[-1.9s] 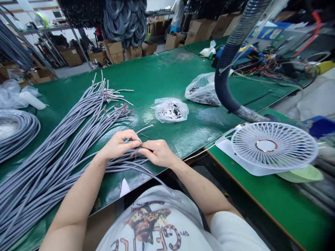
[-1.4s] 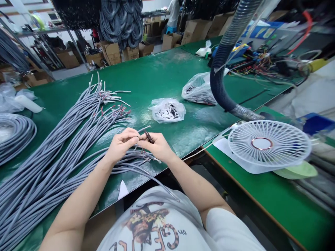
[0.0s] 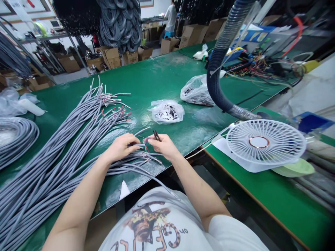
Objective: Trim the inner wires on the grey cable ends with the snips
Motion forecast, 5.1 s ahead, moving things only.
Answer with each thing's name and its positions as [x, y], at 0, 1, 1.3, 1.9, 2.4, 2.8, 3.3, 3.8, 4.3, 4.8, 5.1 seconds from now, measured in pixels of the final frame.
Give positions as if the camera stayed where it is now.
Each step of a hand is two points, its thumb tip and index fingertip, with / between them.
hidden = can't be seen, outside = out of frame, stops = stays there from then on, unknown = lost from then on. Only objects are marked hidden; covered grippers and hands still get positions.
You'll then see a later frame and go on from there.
black snips: [156, 135] [154, 136] [155, 134] [157, 132] [161, 130] [168, 135] stops
thin black pick tool: hidden hidden [150, 140] [150, 140] [150, 140] [150, 140] [157, 136] [138, 143] [131, 143] [131, 143] [122, 157]
grey cable: [139, 144] [136, 137] [137, 136] [135, 135] [120, 130] hidden hidden hidden hidden hidden hidden
grey cable: hidden hidden hidden hidden hidden [122, 146] [122, 139] [124, 139] stops
left hand: [140, 146]/[139, 146] [137, 142]/[135, 143] [136, 141]/[133, 143] [135, 139]/[132, 141] [118, 133]/[118, 132] [120, 148]/[117, 150] [119, 142]/[118, 145] [125, 140]/[128, 140] stops
right hand: [148, 141]/[146, 142] [140, 138]/[139, 140] [149, 134]/[145, 137] [146, 131]/[145, 135] [161, 133]/[161, 128] [155, 141]/[152, 140] [163, 137]/[158, 138] [144, 147]/[140, 146] [139, 145]/[134, 143] [138, 145]/[133, 143] [131, 154]/[126, 157]

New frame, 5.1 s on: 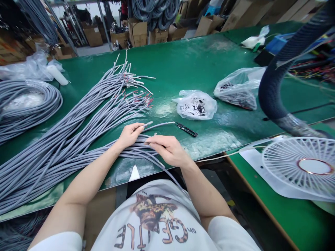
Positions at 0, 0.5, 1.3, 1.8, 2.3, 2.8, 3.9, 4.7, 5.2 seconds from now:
thin black pick tool: [147, 143] [153, 127] [151, 128] [151, 127] [150, 128] [158, 128] [157, 131] [155, 130] [155, 129]
left hand: [145, 128]/[147, 128] [143, 124]/[145, 127] [143, 122]/[144, 127] [144, 124]/[144, 128] [145, 127]/[146, 134] [143, 128]/[145, 130] [147, 133]/[147, 131] [140, 125]/[142, 131] [141, 125]/[142, 132]
right hand: [152, 142]/[145, 143] [157, 131]/[151, 130] [156, 131]/[150, 132] [154, 130]/[149, 132] [152, 130]/[149, 134] [161, 131]/[157, 134] [157, 133]/[156, 138] stops

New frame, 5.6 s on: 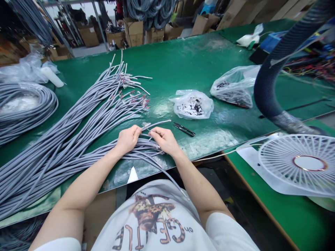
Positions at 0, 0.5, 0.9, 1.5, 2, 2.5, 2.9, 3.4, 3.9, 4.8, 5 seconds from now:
thin black pick tool: [150, 131] [155, 129] [159, 132] [158, 134] [157, 133] [155, 136] [156, 136] [155, 135] [153, 135] [152, 136] [148, 145]
grey cable: [143, 128] [144, 129] [145, 130] [146, 133] [146, 134] [148, 136] [149, 136] [149, 135] [148, 133] [147, 130] [142, 126]
left hand: [139, 129]/[140, 134] [142, 130]/[142, 132] [144, 132]/[144, 131] [146, 134]/[144, 134] [145, 136]/[144, 136] [145, 138]/[147, 137] [144, 138]/[149, 138] [143, 136]/[149, 137] [142, 135]/[150, 133] [143, 132]/[149, 126] [140, 128]/[142, 117]
right hand: [151, 132]/[149, 137] [159, 133]/[153, 134] [163, 135]/[159, 136] [160, 135]/[157, 137] [159, 134]/[156, 136] [155, 138]/[154, 141] [155, 138]/[155, 141] [155, 138]/[154, 140] [155, 137]/[152, 139] [153, 140]/[150, 143] [150, 148]/[147, 152]

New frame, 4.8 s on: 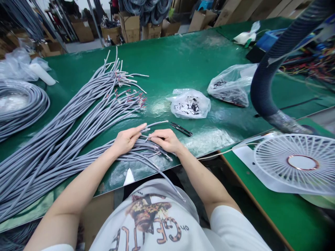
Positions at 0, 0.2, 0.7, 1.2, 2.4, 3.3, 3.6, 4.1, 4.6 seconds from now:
thin black pick tool: [148, 137] [144, 146] [150, 129] [150, 136] [148, 139] hidden hidden hidden hidden
grey cable: [143, 130] [138, 126] [142, 132] [139, 139] [139, 133] [134, 127] [134, 128] [132, 124] [132, 124]
left hand: [139, 132]/[145, 126] [136, 128]/[138, 117] [139, 134]/[139, 119] [139, 140]/[140, 120] [138, 134]/[138, 123] [133, 128]/[133, 118] [134, 128]/[134, 119] [131, 125]/[130, 116] [131, 126]/[133, 118]
right hand: [149, 141]/[147, 144] [146, 150]/[143, 153] [156, 133]/[149, 130] [144, 139]/[140, 129] [143, 139]/[141, 132] [139, 128]/[139, 120] [138, 130]/[135, 132] [138, 126]/[137, 116] [136, 127]/[142, 132]

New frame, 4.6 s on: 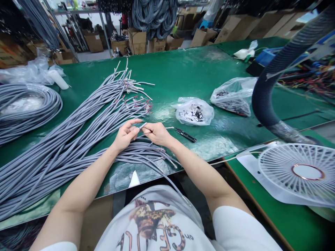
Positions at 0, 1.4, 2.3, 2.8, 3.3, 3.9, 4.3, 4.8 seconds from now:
black snips: [185, 135] [186, 132] [170, 139] [170, 132] [163, 134] [154, 134] stops
grey cable: [141, 128] [149, 133] [148, 133] [145, 131] [142, 129] [139, 130] stops
left hand: [140, 129]/[142, 122] [148, 133]/[148, 135] [148, 132]/[147, 136] [146, 129]/[144, 137] [144, 131]/[143, 135] [139, 130]/[138, 137] stops
right hand: [145, 130]/[150, 135] [185, 135]/[183, 130] [165, 142]/[160, 141] [164, 136]/[158, 129] [159, 136]/[153, 130] [147, 135]/[143, 131] stops

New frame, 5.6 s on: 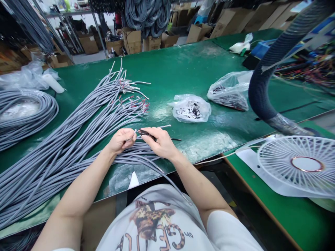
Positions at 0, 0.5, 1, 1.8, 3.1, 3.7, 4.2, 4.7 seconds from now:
black snips: [148, 135] [155, 125] [153, 136] [158, 143] [155, 138] [153, 128] [157, 127] [156, 128]
grey cable: [135, 132] [140, 135] [145, 142] [144, 142] [144, 136] [145, 140] [142, 133] [143, 134]
left hand: [134, 132]/[133, 140] [139, 134]/[137, 142] [149, 141]/[145, 148] [147, 143]/[144, 152] [145, 137]/[146, 136] [148, 144]/[145, 148] [144, 137]/[141, 130] [143, 136]/[142, 137]
right hand: [142, 136]/[138, 133] [148, 129]/[143, 122] [152, 139]/[150, 142] [154, 145]/[148, 146] [155, 138]/[143, 132] [145, 136]/[146, 138] [145, 130]/[144, 132] [143, 132]/[145, 134]

